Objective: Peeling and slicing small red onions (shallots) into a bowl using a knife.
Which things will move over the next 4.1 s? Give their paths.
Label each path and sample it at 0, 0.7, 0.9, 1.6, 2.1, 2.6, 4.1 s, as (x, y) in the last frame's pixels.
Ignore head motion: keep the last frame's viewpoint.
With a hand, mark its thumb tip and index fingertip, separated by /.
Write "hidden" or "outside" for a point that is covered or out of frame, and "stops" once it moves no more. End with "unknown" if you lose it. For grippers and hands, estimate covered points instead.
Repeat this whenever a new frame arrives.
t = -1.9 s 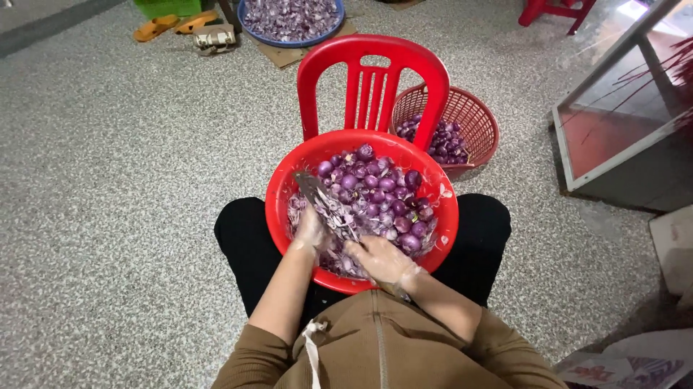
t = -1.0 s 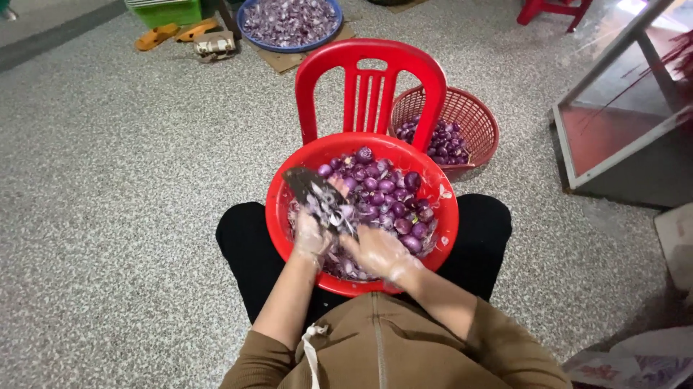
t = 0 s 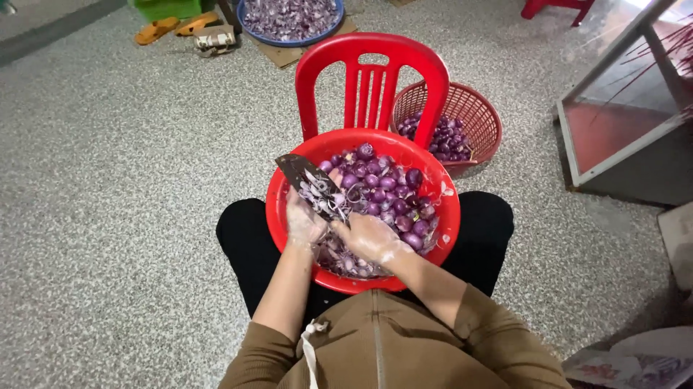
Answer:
large knife with wooden handle: (329, 202) (330, 225) (338, 202) (333, 219) (337, 220) (329, 228) (342, 203)
left hand: (290, 180)/(314, 169) (300, 183)/(324, 177) (296, 180)/(322, 175) (296, 187)/(322, 180) (290, 186)/(316, 180) (280, 187)/(314, 171) (294, 186)/(329, 188)
right hand: (334, 225)/(354, 233) (334, 243)/(355, 255) (338, 222)/(360, 234) (334, 236)/(357, 251) (340, 241)/(360, 256) (338, 252)/(357, 258) (343, 222)/(363, 237)

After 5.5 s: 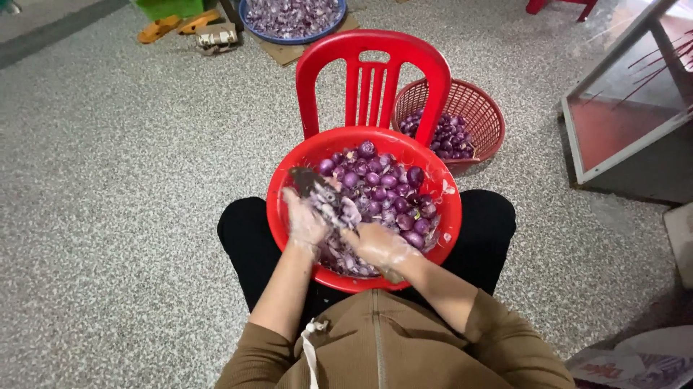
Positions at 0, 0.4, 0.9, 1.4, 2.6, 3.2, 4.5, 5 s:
large knife with wooden handle: (339, 213) (340, 213) (339, 222) (345, 228) (328, 227) stops
left hand: (285, 183)/(320, 177) (290, 183)/(317, 184) (271, 191)/(319, 179) (273, 193)/(327, 184) (315, 207)/(326, 209) (322, 206)/(328, 214) (289, 236)/(298, 235) (258, 274)/(266, 273)
right hand: (340, 238)/(358, 248) (341, 229)/(360, 242) (347, 238)/(362, 244) (354, 247)/(364, 267) (339, 252)/(360, 260) (344, 242)/(362, 252) (357, 260)/(361, 233) (340, 254)/(357, 204)

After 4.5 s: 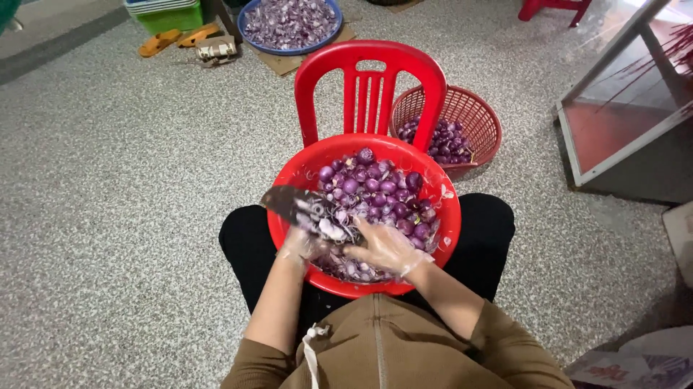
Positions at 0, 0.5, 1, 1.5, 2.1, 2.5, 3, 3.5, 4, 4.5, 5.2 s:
large knife with wooden handle: (327, 224) (329, 228) (332, 229) (325, 217) (332, 203) (333, 233) (337, 222) (330, 202) (340, 227) (349, 218) (345, 231)
left hand: (287, 241)/(297, 239) (257, 279)/(265, 278) (264, 290)/(270, 291) (306, 227)/(309, 231) (323, 209)/(324, 215) (317, 203)/(327, 209) (312, 202)/(329, 196) (324, 194)/(327, 213) (311, 194)/(321, 205) (322, 199)/(322, 209) (316, 207)/(322, 209)
right hand: (356, 264)/(360, 237) (339, 258)/(355, 207) (344, 250)/(352, 210) (333, 238)/(351, 200) (335, 220)/(351, 185) (340, 254)/(352, 230) (341, 243)/(357, 222) (333, 222)/(349, 199) (346, 247)/(360, 225) (352, 233)/(358, 232) (350, 250)/(352, 254)

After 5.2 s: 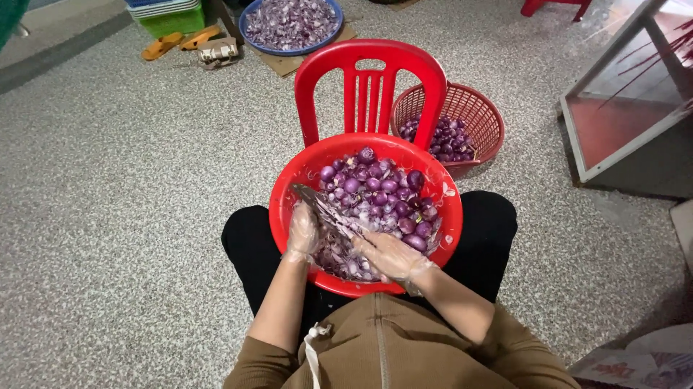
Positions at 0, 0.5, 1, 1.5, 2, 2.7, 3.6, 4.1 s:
large knife with wooden handle: (344, 227) (351, 218) (353, 229) (351, 215) (352, 229) (365, 230) (367, 228) (366, 238)
left hand: (316, 205)/(323, 207) (338, 225)/(333, 222) (315, 203)/(331, 204) (327, 205)/(340, 212) (325, 200)/(339, 209) (327, 205)/(331, 212) (332, 205)/(335, 215) (325, 215)/(329, 218)
right hand: (349, 246)/(352, 250) (355, 239)/(357, 242) (361, 249)/(372, 235) (352, 237)/(368, 228) (359, 247)/(371, 234) (367, 234)/(376, 267) (373, 229)/(383, 269) (373, 237)/(391, 278)

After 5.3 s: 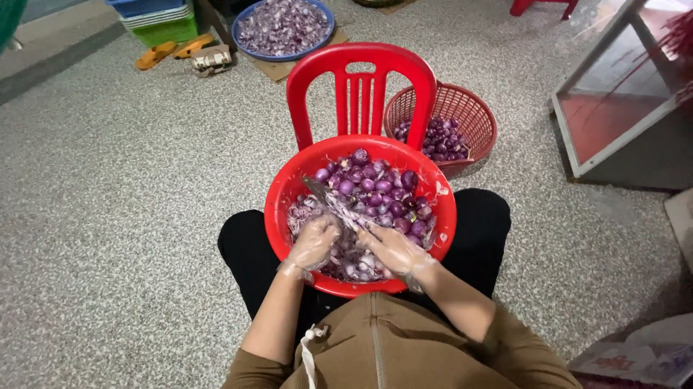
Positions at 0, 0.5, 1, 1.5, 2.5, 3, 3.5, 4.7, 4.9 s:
large knife with wooden handle: (355, 221) (377, 224) (384, 220) (386, 215) (385, 220) stops
pile of sliced shallots: (343, 254) (337, 238) (348, 246) (345, 241) (341, 243) (348, 247) (348, 255) stops
left hand: (337, 231)/(341, 238) (359, 254)/(358, 254) (354, 235)/(350, 232) (329, 218)/(325, 215) (322, 209)/(315, 206) (332, 257)/(342, 236) (329, 240)/(328, 228) (324, 206)/(317, 202) (328, 202)/(322, 194)
right hand: (355, 240)/(362, 237) (376, 217)/(376, 243) (382, 221)/(384, 246) (388, 212)/(382, 233) (387, 213)/(385, 235) (385, 212)/(384, 235) (386, 217)/(384, 241) (386, 220)/(384, 245) (383, 217)/(378, 240)

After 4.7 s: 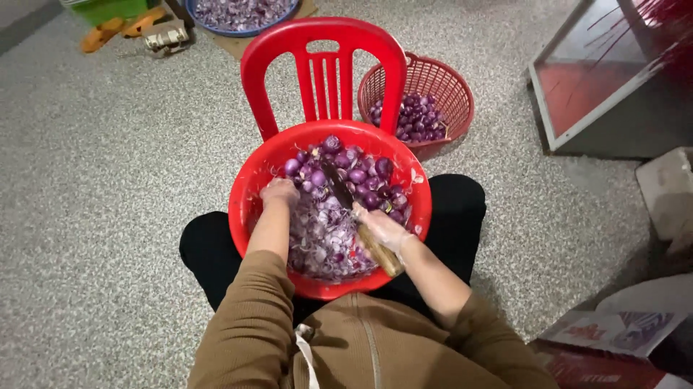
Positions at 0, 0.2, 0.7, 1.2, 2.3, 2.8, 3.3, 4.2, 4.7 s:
large knife with wooden handle: (355, 213) (350, 210) (308, 216) (319, 223) (293, 206) (294, 227) (298, 213) (296, 214) (293, 238)
handful of peeled shallots: hidden hidden (275, 202) (271, 199) (280, 214) (288, 215) (295, 217) hidden hidden
left hand: (293, 191)/(285, 187) (296, 188)/(288, 179) (258, 180)/(277, 204) (247, 177)/(273, 194) (245, 184)/(285, 192) (254, 200)/(290, 205) (278, 205)/(296, 212) (281, 200)/(297, 193) (280, 198)/(299, 207)
right hand: (354, 207)/(354, 233) (350, 205)/(346, 229) (311, 238)/(320, 215) (311, 267)/(322, 238) (295, 228)/(300, 212) (300, 245)/(315, 261) (296, 235)/(309, 252) (294, 238)/(308, 245) (294, 258)/(313, 261)

